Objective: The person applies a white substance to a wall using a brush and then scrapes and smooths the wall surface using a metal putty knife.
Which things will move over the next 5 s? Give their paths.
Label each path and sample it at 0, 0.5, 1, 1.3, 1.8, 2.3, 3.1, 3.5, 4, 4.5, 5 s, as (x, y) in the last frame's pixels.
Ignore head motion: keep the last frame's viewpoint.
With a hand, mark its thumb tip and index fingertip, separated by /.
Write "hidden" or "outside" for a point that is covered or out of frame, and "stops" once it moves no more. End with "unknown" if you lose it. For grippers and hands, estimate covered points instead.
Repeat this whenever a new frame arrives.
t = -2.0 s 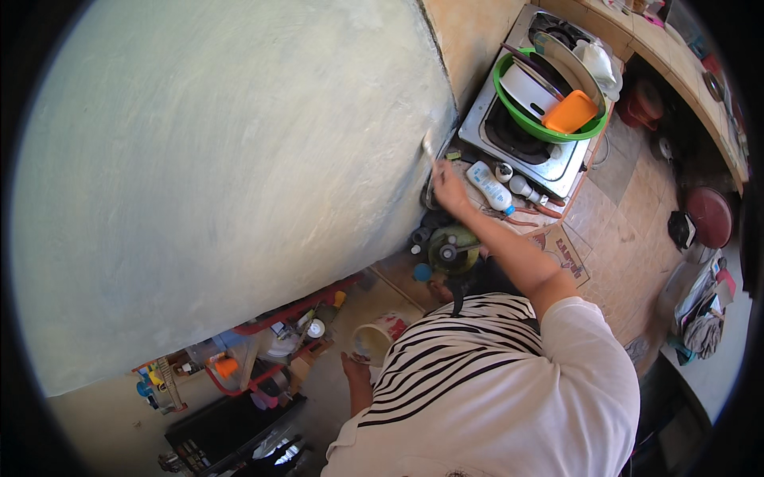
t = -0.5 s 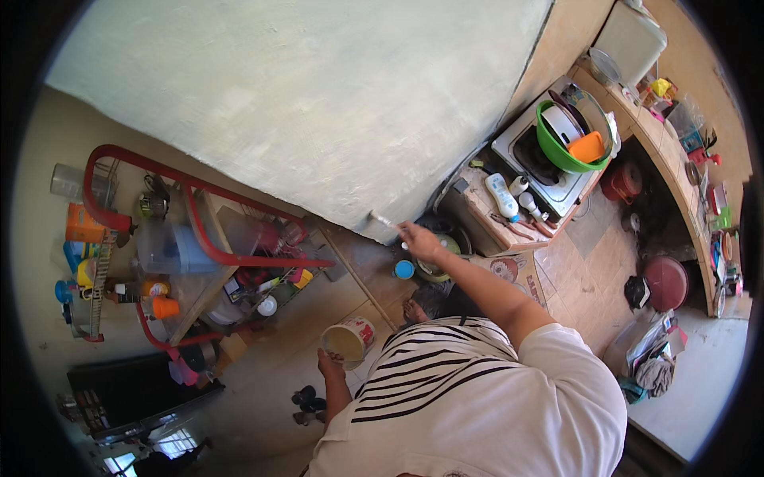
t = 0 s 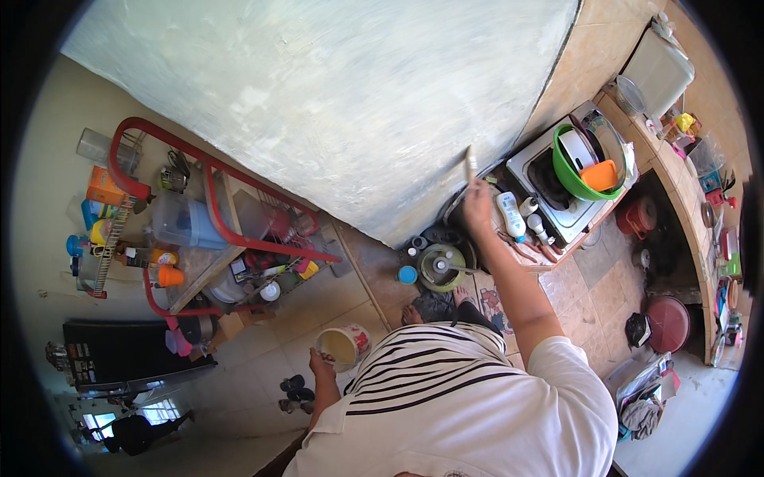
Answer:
paintbrush: (470, 165) (406, 196) (465, 153) (411, 223) (388, 261) (337, 303) hidden hidden hidden hidden (214, 398)
small white paint bucket: (343, 347) (350, 334) (349, 317) (345, 316) (338, 346) (307, 364) (272, 404) (265, 412) (224, 413) (204, 412) (198, 414)
left hand: (309, 347)/(318, 352) (318, 335)/(327, 340) (325, 314)/(334, 316) (325, 312)/(336, 316) (318, 339)/(330, 341) (270, 374)/(299, 356) (247, 394)/(270, 385) (245, 409)/(261, 400) (213, 418)/(222, 407) (193, 412)/(201, 405) (196, 417)/(201, 412)
right hand: (466, 187)/(470, 184) (426, 208)/(425, 202) (467, 178)/(467, 174) (424, 242)/(421, 239) (404, 270)/(404, 270) (341, 316)/(337, 310) (296, 370)/(291, 369) (286, 385)/(284, 385) (252, 400)/(248, 403) (222, 394)/(222, 393) (195, 372)/(193, 369)

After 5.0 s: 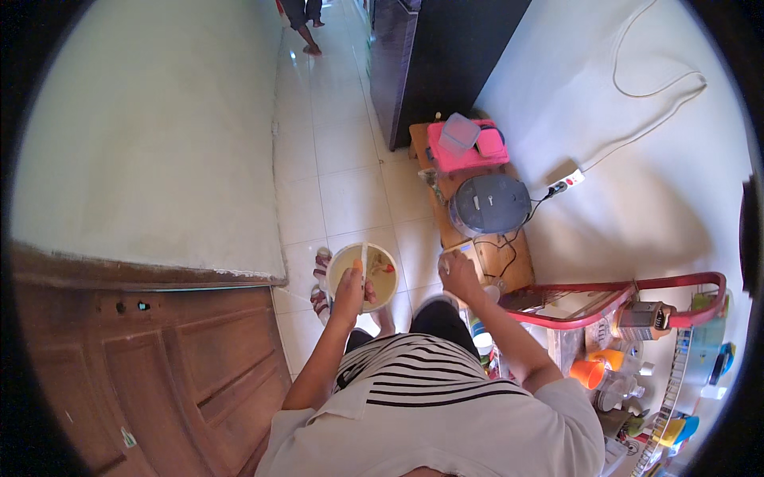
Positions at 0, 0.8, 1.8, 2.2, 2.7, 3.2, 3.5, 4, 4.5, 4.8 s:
paintbrush: (378, 264) (355, 237) (399, 177) (399, 177) (399, 177) hidden hidden hidden hidden hidden
small white paint bucket: (363, 277) (352, 222) (398, 171) (398, 173) (398, 173) (398, 173) hidden hidden hidden hidden
metal putty knife: (431, 182) (430, 185) (424, 191) (425, 197) (414, 197) (361, 270) (335, 379) (350, 476) outside outside
left hand: (353, 262)/(366, 277) (346, 225)/(348, 235) (400, 172)/(400, 173) (383, 191)/(372, 196) (362, 247)/(357, 244) (353, 406)/(359, 407) (407, 444)/(412, 435) (457, 431)/(460, 423) (451, 452)/(452, 444) outside/(445, 473)
right hand: (440, 268)/(443, 255) (432, 213)/(436, 207) (424, 218)/(432, 216) (430, 225)/(438, 225) (425, 212)/(429, 211) (372, 273)/(371, 264) (344, 370)/(334, 361) (346, 471)/(340, 467) outside outside

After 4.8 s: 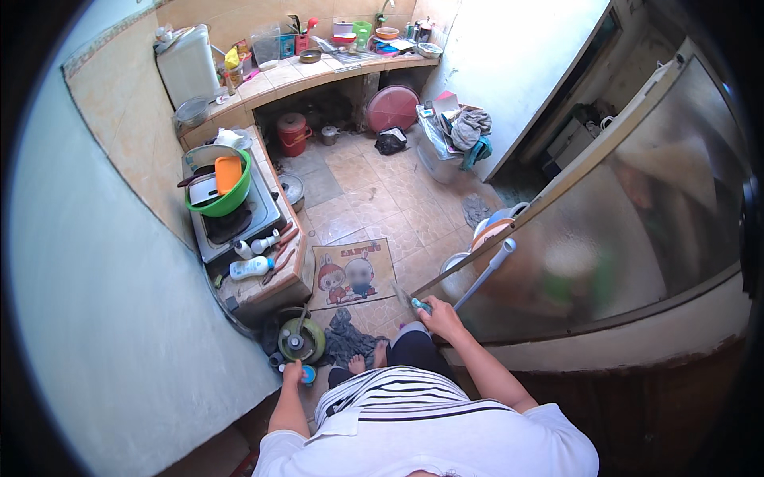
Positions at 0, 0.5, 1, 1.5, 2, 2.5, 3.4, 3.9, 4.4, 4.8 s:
metal putty knife: (408, 299) (393, 228) (438, 198) (450, 189) (459, 110) (460, 88) (459, 66) (459, 66) (453, 72) (449, 75)
left hand: (299, 358)/(304, 367) (323, 285)/(319, 295) (329, 208)/(324, 216) (333, 181)/(326, 188) (375, 109)/(370, 112) (391, 66)/(386, 65) (391, 68)/(386, 63) stops
right hand: (420, 309)/(424, 302) (400, 235)/(404, 234) (440, 203)/(446, 204) (453, 190)/(460, 196) (460, 113)/(464, 114) (463, 89)/(465, 90) (464, 67)/(465, 67) (463, 67)/(464, 68) (457, 72)/(458, 73) (454, 75)/(455, 76)

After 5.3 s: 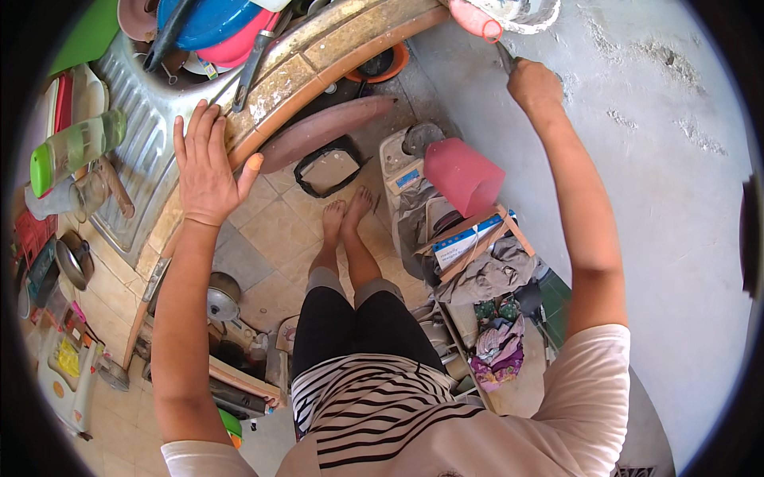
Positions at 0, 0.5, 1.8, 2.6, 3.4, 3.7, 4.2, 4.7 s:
metal putty knife: (505, 58) (489, 55) (503, 68) (629, 131) (744, 216) (727, 184) hidden (700, 83)
right hand: (523, 74)/(523, 73) (506, 70)/(504, 67) (517, 89)/(518, 78) (643, 171)/(647, 153) unknown

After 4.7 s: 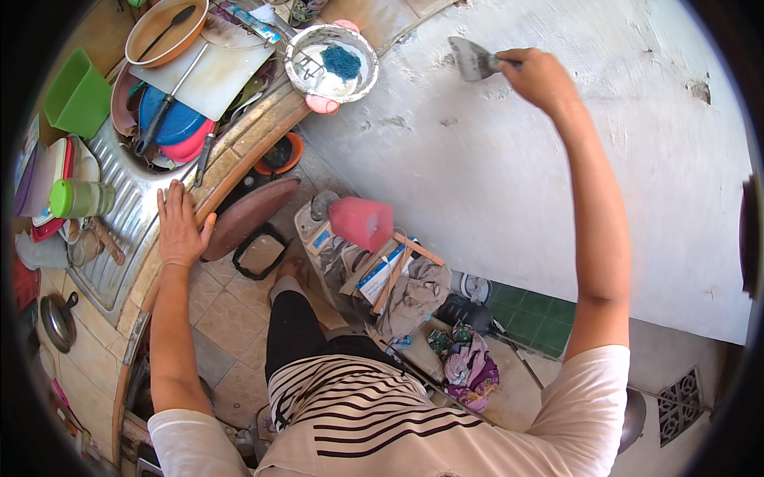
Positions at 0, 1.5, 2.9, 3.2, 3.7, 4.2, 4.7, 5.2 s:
metal putty knife: (475, 60) (399, 89) (367, 135) (356, 143) (349, 148) (339, 140) (396, 150) (499, 199)
right hand: (501, 66)/(499, 60) (418, 86)/(419, 83) (383, 143)/(381, 141) (366, 147)/(367, 148) (356, 155)/(358, 154) (345, 148)/(348, 147) (410, 171)/(413, 163) (505, 237)/(504, 231)

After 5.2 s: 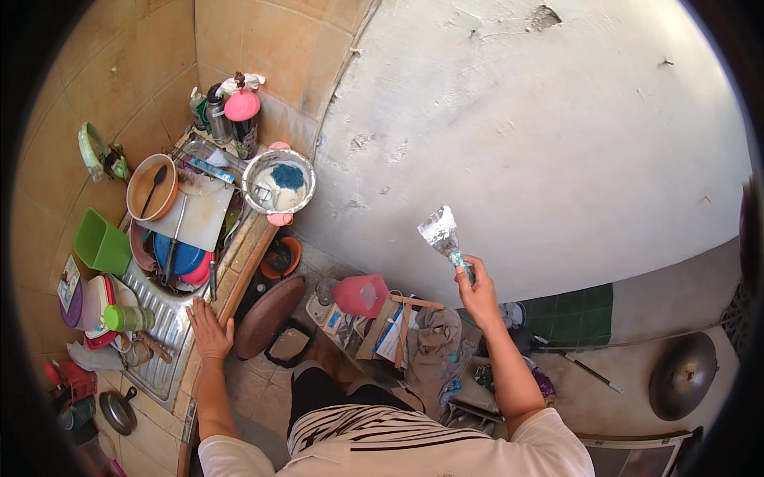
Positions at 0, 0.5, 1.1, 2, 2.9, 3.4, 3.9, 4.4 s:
metal putty knife: (444, 237) (577, 121) (544, 74) (507, 88) (576, 94) (607, 133) (634, 108) (626, 92)
right hand: (460, 268)/(462, 262) (588, 173)/(589, 160) (552, 119)/(550, 111) (502, 121)/(494, 128) (564, 131)/(548, 131) (598, 158)/(584, 160) (625, 138)/(608, 140) (613, 133)/(594, 132)

